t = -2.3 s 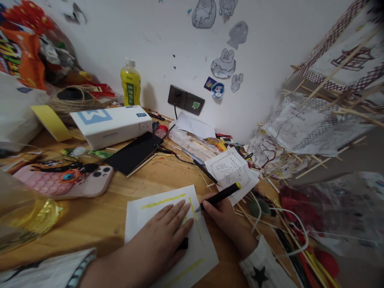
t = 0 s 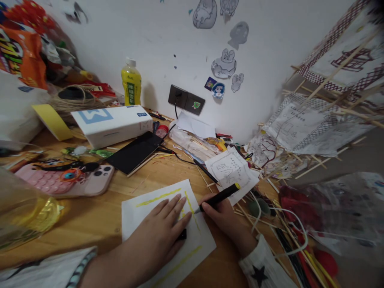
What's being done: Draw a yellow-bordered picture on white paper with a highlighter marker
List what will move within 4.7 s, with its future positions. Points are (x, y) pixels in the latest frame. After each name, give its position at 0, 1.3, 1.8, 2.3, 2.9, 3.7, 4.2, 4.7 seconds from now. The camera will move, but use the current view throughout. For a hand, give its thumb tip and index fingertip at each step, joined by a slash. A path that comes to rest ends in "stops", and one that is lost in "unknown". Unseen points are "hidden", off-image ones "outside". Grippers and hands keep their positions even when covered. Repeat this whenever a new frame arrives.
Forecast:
black highlighter marker with yellow end: (219, 197) (218, 199) (218, 197) (218, 196) (218, 195) (228, 189) (209, 223) (211, 208)
white paper with yellow drawing: (167, 234) (162, 228) (164, 225) (164, 225) (164, 225) (164, 225) (167, 227) (179, 214)
black marker cap: (182, 234) (181, 231) (180, 231) (179, 230) (180, 231) (179, 220) (155, 173) (158, 175)
left hand: (178, 236)/(191, 216) (176, 232)/(190, 214) (174, 232)/(189, 213) (175, 231)/(190, 213) (176, 232)/(190, 213) (178, 221)/(187, 206) (160, 174)/(155, 180) (159, 186)/(156, 183)
right hand: (200, 203)/(199, 205) (199, 204)/(197, 205) (200, 204)/(199, 209) (200, 205)/(200, 209) (201, 205)/(201, 212) (210, 190)/(206, 193) (194, 228)/(194, 199) (211, 202)/(204, 187)

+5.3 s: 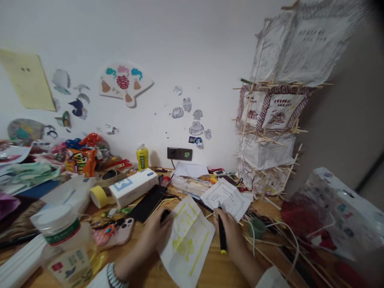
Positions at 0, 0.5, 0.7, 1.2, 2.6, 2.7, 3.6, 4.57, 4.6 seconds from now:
black highlighter marker with yellow end: (222, 232) (210, 247) (210, 246) (211, 247) (226, 233) (224, 235) stops
white paper with yellow drawing: (186, 238) (183, 228) (185, 230) (183, 245) (185, 264) stops
black marker cap: (165, 215) (163, 218) (163, 224) (165, 231) (190, 274) (191, 275) stops
left hand: (171, 217)/(169, 218) (173, 213)/(172, 207) (179, 227)/(172, 235) (178, 239)/(184, 239) (196, 280)/(205, 250) (196, 279)/(204, 250) (195, 277)/(204, 251) (191, 280)/(202, 252) (191, 280)/(202, 252)
right hand: (219, 221)/(212, 213) (207, 242)/(200, 227) (208, 244)/(200, 228) (205, 251)/(199, 229) (211, 230)/(208, 233) (209, 232)/(207, 238) stops

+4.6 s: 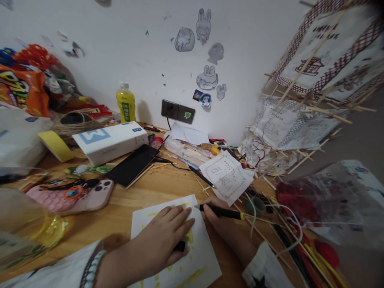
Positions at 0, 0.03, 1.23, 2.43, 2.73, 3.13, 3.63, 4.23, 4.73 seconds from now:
right hand: (205, 206)/(202, 212) (204, 206)/(201, 212) (207, 207)/(207, 215) (205, 209)/(202, 215) (204, 208)/(200, 212) (204, 207)/(202, 214) (205, 209)/(206, 217) stops

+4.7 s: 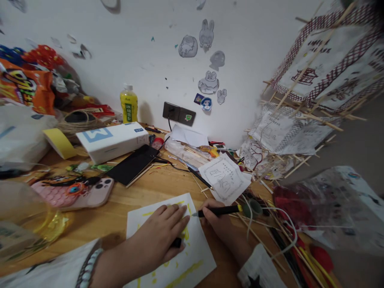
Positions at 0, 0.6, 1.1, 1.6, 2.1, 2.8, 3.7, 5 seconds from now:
white paper with yellow drawing: (170, 242) (167, 239) (167, 239) (167, 239) (167, 239) (167, 236) stops
left hand: (179, 245)/(189, 220) (176, 240)/(189, 218) (176, 238)/(188, 221) (178, 238)/(189, 221) (176, 238)/(189, 221) (176, 235)/(188, 223) (179, 247)/(191, 221) (180, 245)/(188, 220)

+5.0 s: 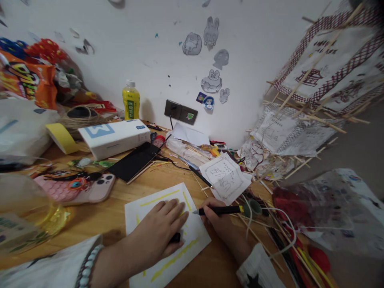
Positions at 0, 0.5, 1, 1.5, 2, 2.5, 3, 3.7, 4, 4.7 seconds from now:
black marker cap: (175, 238) (175, 238) (175, 238) (175, 239) (175, 239) (175, 239) (175, 237) (177, 244) stops
left hand: (180, 242)/(188, 217) (177, 243)/(187, 217) (178, 243)/(188, 217) (178, 243)/(188, 219) (181, 245)/(190, 219) (181, 243)/(189, 219) (180, 241)/(188, 217) (177, 240)/(191, 229) stops

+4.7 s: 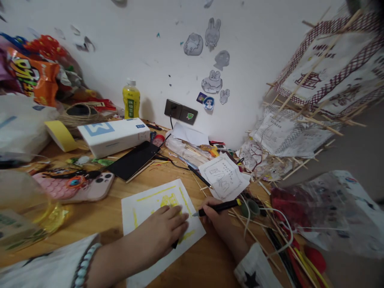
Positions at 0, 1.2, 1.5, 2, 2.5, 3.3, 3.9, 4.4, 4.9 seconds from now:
black highlighter marker with yellow end: (219, 207) (219, 208) (220, 207) (219, 207) (220, 207) (221, 211) (204, 213) (198, 214) (194, 215)
white paper with yellow drawing: (160, 226) (157, 226) (158, 226) (158, 226) (158, 226) (168, 229) (168, 241) (171, 235) (169, 238)
black marker cap: (175, 244) (174, 240) (174, 240) (174, 240) (175, 240) (163, 252) (162, 207) (163, 192) (158, 187)
left hand: (176, 239)/(190, 228) (173, 237)/(187, 225) (172, 239)/(186, 225) (171, 239)/(187, 225) (173, 236)/(187, 224) (169, 254)/(188, 265) (171, 214)/(181, 201) (175, 193)/(175, 190) (175, 188)/(173, 192)
right hand: (203, 207)/(204, 214) (201, 207)/(203, 216) (202, 207)/(203, 216) (202, 206)/(204, 215) (202, 206)/(204, 216) (206, 199)/(201, 191) (197, 208)/(194, 193) (199, 206)/(195, 194) (196, 208)/(193, 191)

